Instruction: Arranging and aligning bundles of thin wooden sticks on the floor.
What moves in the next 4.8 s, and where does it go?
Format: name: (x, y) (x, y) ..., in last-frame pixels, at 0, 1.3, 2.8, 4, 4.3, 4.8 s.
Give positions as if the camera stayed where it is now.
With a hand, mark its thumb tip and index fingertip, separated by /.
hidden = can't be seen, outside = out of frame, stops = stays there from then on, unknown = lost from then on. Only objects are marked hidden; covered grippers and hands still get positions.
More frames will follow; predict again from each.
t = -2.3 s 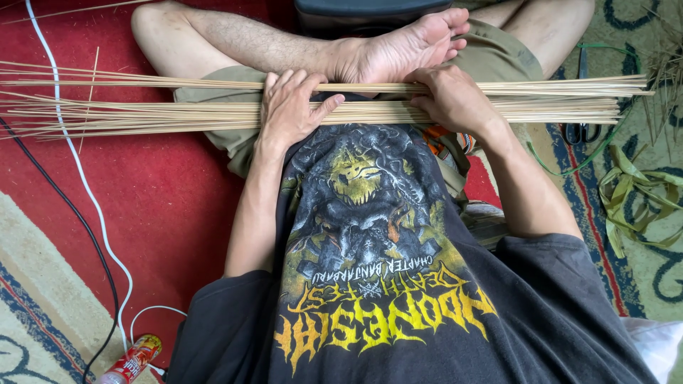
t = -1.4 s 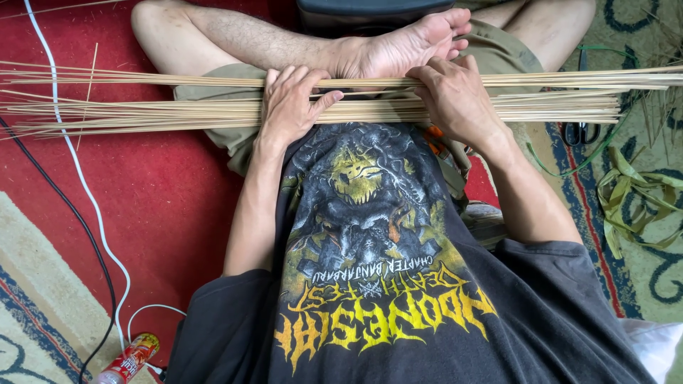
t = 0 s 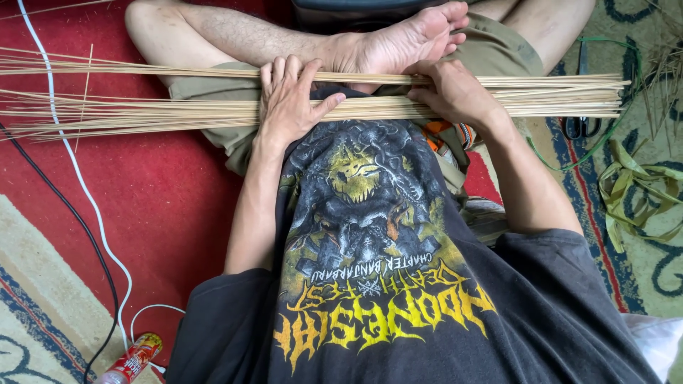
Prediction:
slim bundle of thin wooden sticks: (350, 78) (366, 75) (354, 77) (360, 78) stops
left hand: (345, 95)/(316, 60) (345, 98)/(317, 63) (342, 78)/(310, 62) (342, 97)/(321, 73) (338, 93)/(319, 72) (331, 86)/(313, 78)
right hand: (416, 94)/(407, 76) (416, 85)/(410, 70) (415, 86)/(410, 76) (417, 87)/(413, 69) (423, 73)/(413, 62) (409, 73)/(410, 63)

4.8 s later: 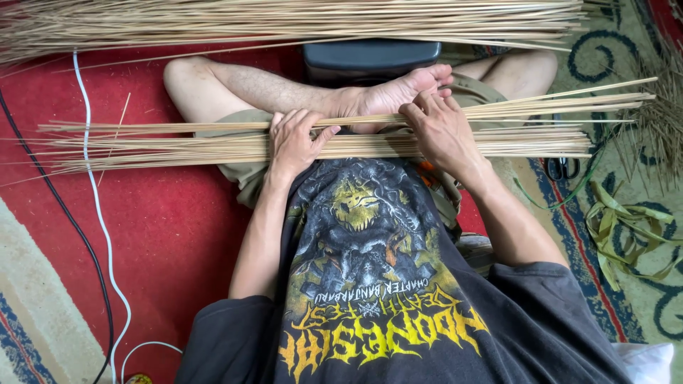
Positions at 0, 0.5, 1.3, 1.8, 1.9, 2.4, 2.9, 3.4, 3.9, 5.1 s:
slim bundle of thin wooden sticks: (365, 119) (344, 120) (351, 125) (354, 122) (354, 122) (357, 123) (360, 117) (346, 120) (354, 123) (363, 119)
left hand: (338, 128)/(323, 122) (336, 128)/(318, 109) (336, 134)/(321, 118) (338, 136)/(324, 118) (339, 136)/(324, 118) (337, 132)/(323, 119) (330, 127)/(319, 118) (333, 122)/(319, 106) (335, 130)/(317, 123) (340, 133)/(321, 123)
right hand: (406, 119)/(407, 111) (409, 126)/(411, 119) (411, 137)/(406, 127) (410, 134)/(409, 124) (410, 133)/(409, 123) (409, 127)/(406, 120) (408, 115)/(406, 107) (409, 128)/(408, 116) (406, 138)/(400, 122) (407, 121)/(402, 110)

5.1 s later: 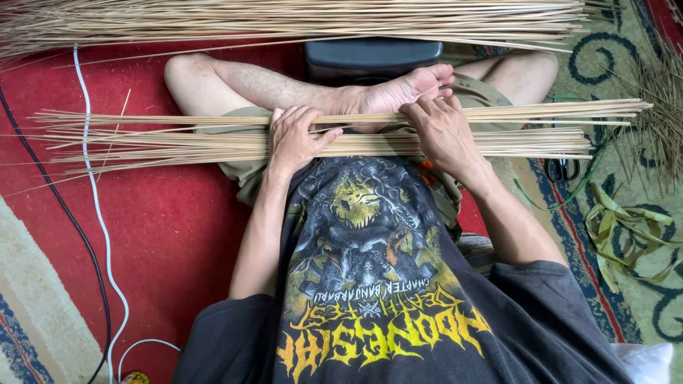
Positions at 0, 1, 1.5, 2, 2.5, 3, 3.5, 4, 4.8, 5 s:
slim bundle of thin wooden sticks: (365, 117) (350, 122) (356, 122) (360, 121) (360, 119) (344, 117) (353, 120) (355, 120) stops
right hand: (409, 121)/(404, 110) (408, 135)/(406, 122) (411, 131)/(406, 118) (410, 126)/(406, 114) (410, 125)/(407, 110) (409, 131)/(407, 116) (414, 132)/(407, 119) (414, 129)/(408, 116) (413, 122)/(407, 108) (409, 124)/(407, 109)

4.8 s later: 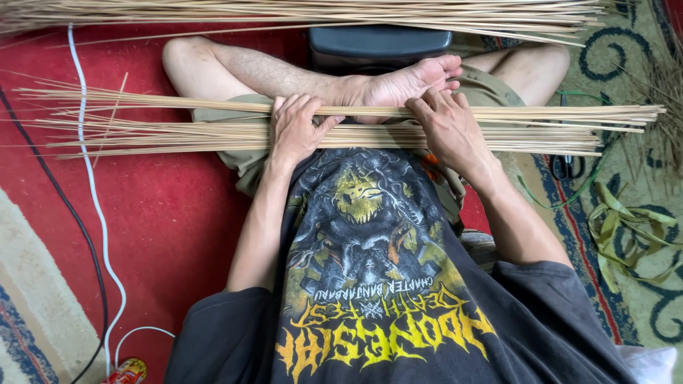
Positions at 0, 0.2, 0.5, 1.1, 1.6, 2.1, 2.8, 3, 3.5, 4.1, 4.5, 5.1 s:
slim bundle of thin wooden sticks: (365, 111) (361, 110) (350, 110) (355, 113) (359, 111) (362, 111) (366, 109) (367, 109) (352, 106) (358, 111) (361, 111) (367, 110)

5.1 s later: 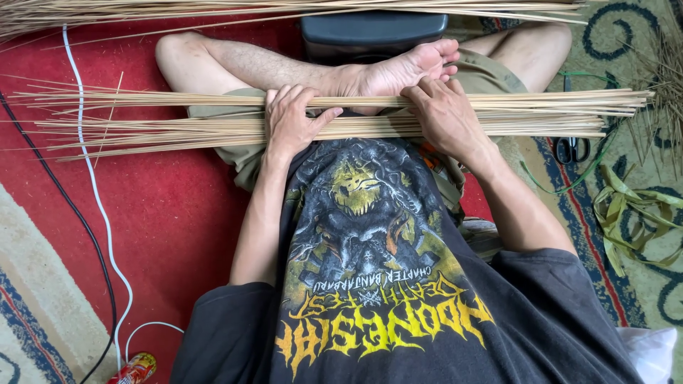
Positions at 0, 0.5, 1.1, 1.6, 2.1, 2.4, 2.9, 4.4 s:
slim bundle of thin wooden sticks: (363, 101) (347, 100) (356, 99) (360, 101) (364, 100) (360, 100) (355, 99) (363, 98)
left hand: (341, 112)/(320, 101) (346, 113)/(317, 89) (344, 117)/(319, 90) (344, 114)/(316, 94) (342, 111)/(314, 97) (341, 109)/(312, 99) (348, 116)/(314, 88) (343, 106)/(315, 98)

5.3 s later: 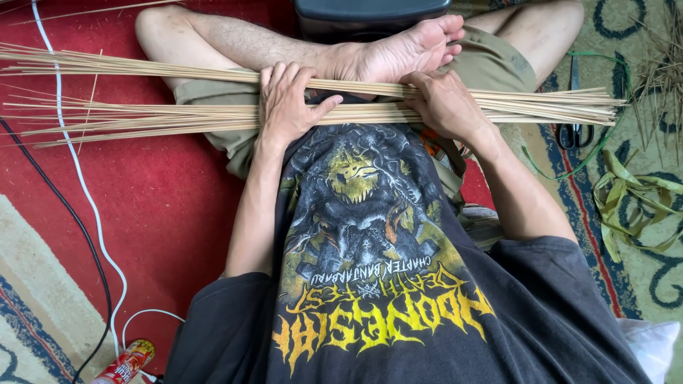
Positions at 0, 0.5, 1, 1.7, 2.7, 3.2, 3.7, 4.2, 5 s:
right hand: (411, 101)/(406, 83) (412, 100)/(410, 85) (416, 101)/(409, 87) (415, 87)/(412, 74) (410, 87)/(411, 72) (406, 105)/(405, 92) (409, 110)/(402, 93) (410, 101)/(408, 86) (408, 90)/(405, 72)

